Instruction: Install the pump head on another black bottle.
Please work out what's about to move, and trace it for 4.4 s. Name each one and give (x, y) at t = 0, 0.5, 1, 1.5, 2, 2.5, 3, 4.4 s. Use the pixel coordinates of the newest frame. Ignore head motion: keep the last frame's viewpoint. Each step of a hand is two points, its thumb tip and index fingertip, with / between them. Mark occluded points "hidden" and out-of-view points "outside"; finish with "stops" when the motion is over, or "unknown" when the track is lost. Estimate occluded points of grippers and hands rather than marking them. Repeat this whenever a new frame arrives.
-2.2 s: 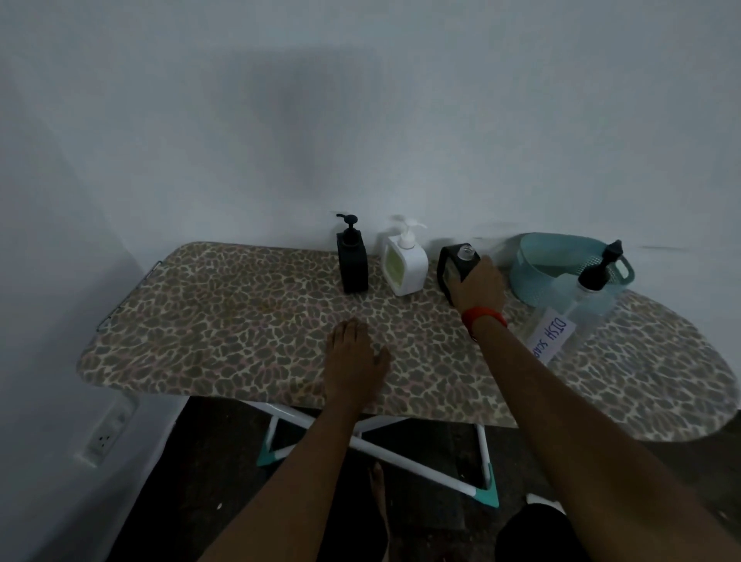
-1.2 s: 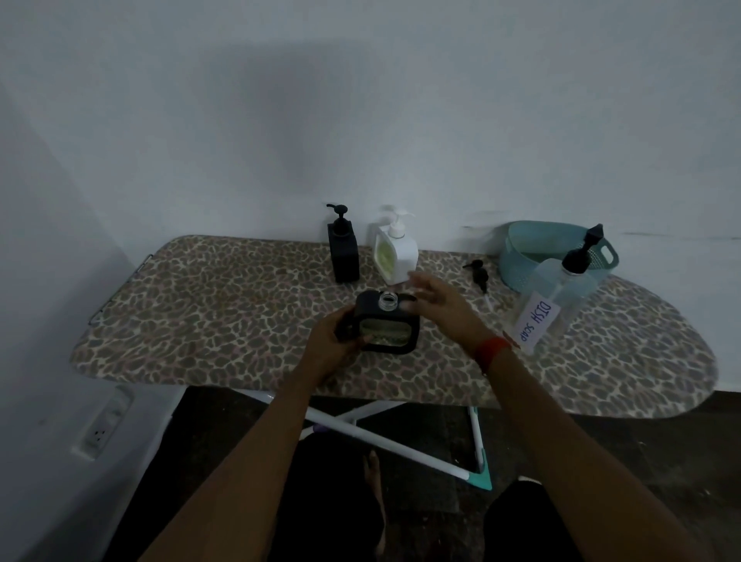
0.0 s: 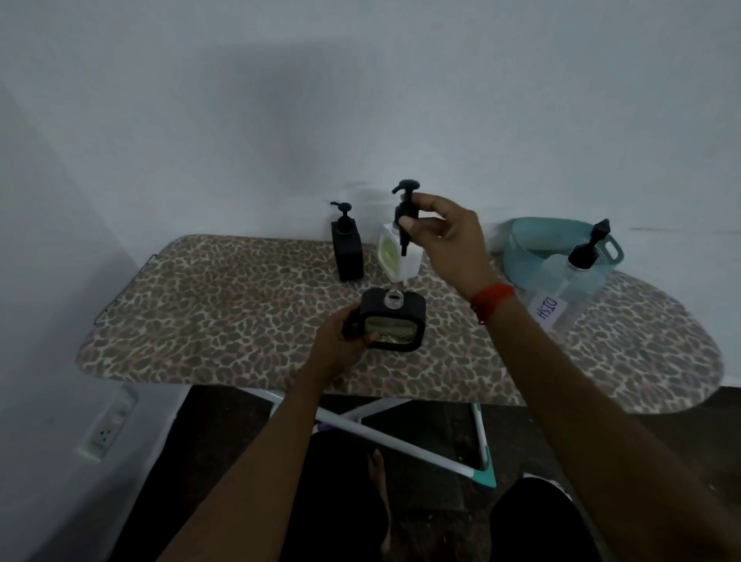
black pump head: (406, 209) (399, 267) (396, 289) (397, 288) (395, 286) (394, 286) stops
right hand: (405, 223)/(408, 201) (397, 282)/(397, 263) (389, 300)/(400, 291) (398, 301)/(399, 282) (383, 302)/(395, 278) (374, 302)/(406, 292) (389, 297)/(389, 274) (375, 306)/(388, 292)

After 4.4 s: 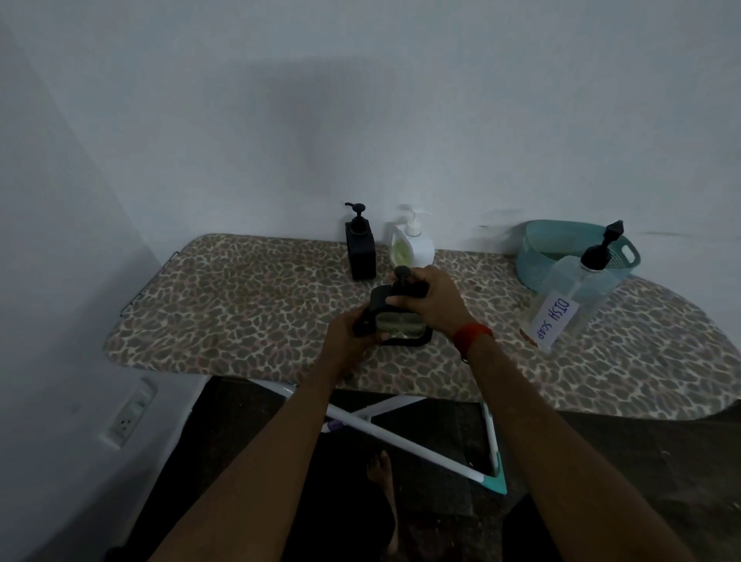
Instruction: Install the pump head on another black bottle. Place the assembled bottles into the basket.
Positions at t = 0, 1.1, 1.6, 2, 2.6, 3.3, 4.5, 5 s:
black square bottle with clear window: (399, 315) (402, 316) (463, 226) (595, 159) (562, 232) (550, 243) stops
black pump head: (402, 279) (408, 286) (485, 176) (630, 99) (582, 200) (562, 220) stops
white pump bottle: (411, 247) (411, 247) (411, 247) (411, 247) (411, 247) (411, 247) (411, 247) (426, 256)
left hand: (385, 336)/(378, 310) (391, 332)/(380, 307) (442, 318)/(429, 295) (491, 315)/(479, 291) (492, 309)/(481, 287) (494, 310)/(481, 286) (433, 317)/(409, 292) (431, 318)/(407, 292)
right hand: (387, 304)/(400, 290) (408, 319)/(416, 303) (466, 220)/(493, 213) (595, 140)/(625, 130) (560, 223)/(581, 222) (541, 238)/(562, 243) (420, 231)/(442, 221) (419, 255)/(438, 250)

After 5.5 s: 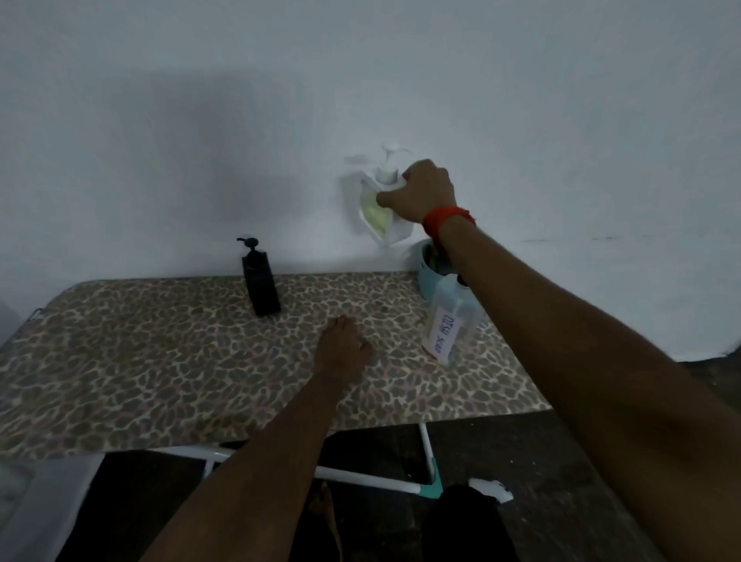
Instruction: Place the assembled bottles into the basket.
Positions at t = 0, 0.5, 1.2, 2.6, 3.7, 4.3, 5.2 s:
white pump bottle: (384, 209) (485, 214) (469, 256) stops
black pump bottle: (261, 284) (261, 284) (261, 284) (261, 284) (261, 284) (260, 284) (352, 180)
left hand: (367, 340)/(345, 316) (394, 334)/(376, 312) (394, 331)/(377, 308) (394, 331)/(377, 308) (390, 338)/(373, 312) (304, 347)/(285, 324) (346, 338)/(324, 315)
right hand: (376, 197)/(399, 194) (480, 209)/(499, 206) (470, 259)/(480, 267) (463, 233)/(470, 220) (449, 147)/(452, 142) (235, 270)/(261, 269) (339, 153)/(361, 152)

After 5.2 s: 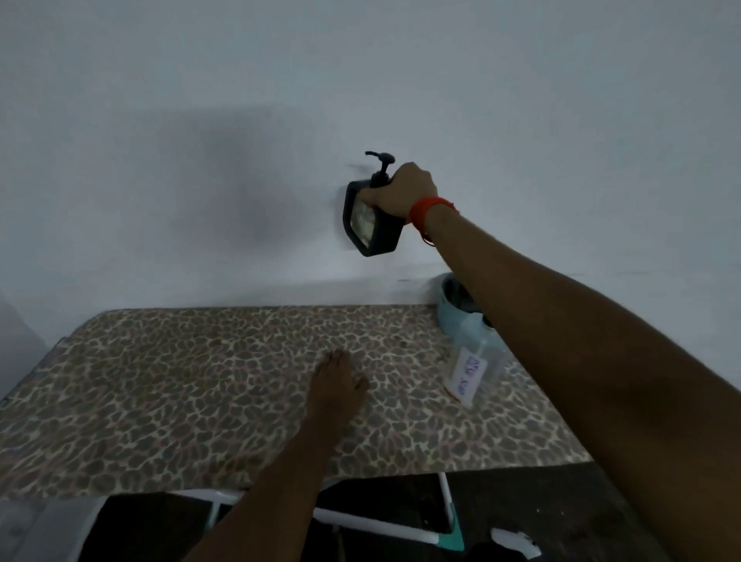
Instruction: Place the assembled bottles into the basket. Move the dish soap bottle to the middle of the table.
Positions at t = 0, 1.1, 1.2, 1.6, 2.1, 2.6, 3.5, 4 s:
black pump bottle: (374, 217) (515, 292) (512, 295) (509, 295) (514, 296) stops
clear dish soap bottle: (476, 360) (476, 360) (476, 360) (476, 360) (476, 360) (476, 360) (339, 309) (319, 296)
left hand: (364, 376)/(342, 350) (423, 367)/(408, 347) (423, 367)/(408, 345) (423, 367)/(408, 344) (423, 367)/(408, 344) (439, 394)/(445, 357) (333, 339)/(326, 330) (303, 327)/(303, 325)
right hand: (363, 193)/(384, 191) (506, 278)/(519, 288) (503, 287)/(516, 292) (497, 288)/(514, 292) (516, 284)/(528, 279) (488, 405)/(493, 357) (366, 336)/(361, 311) (345, 323)/(339, 303)

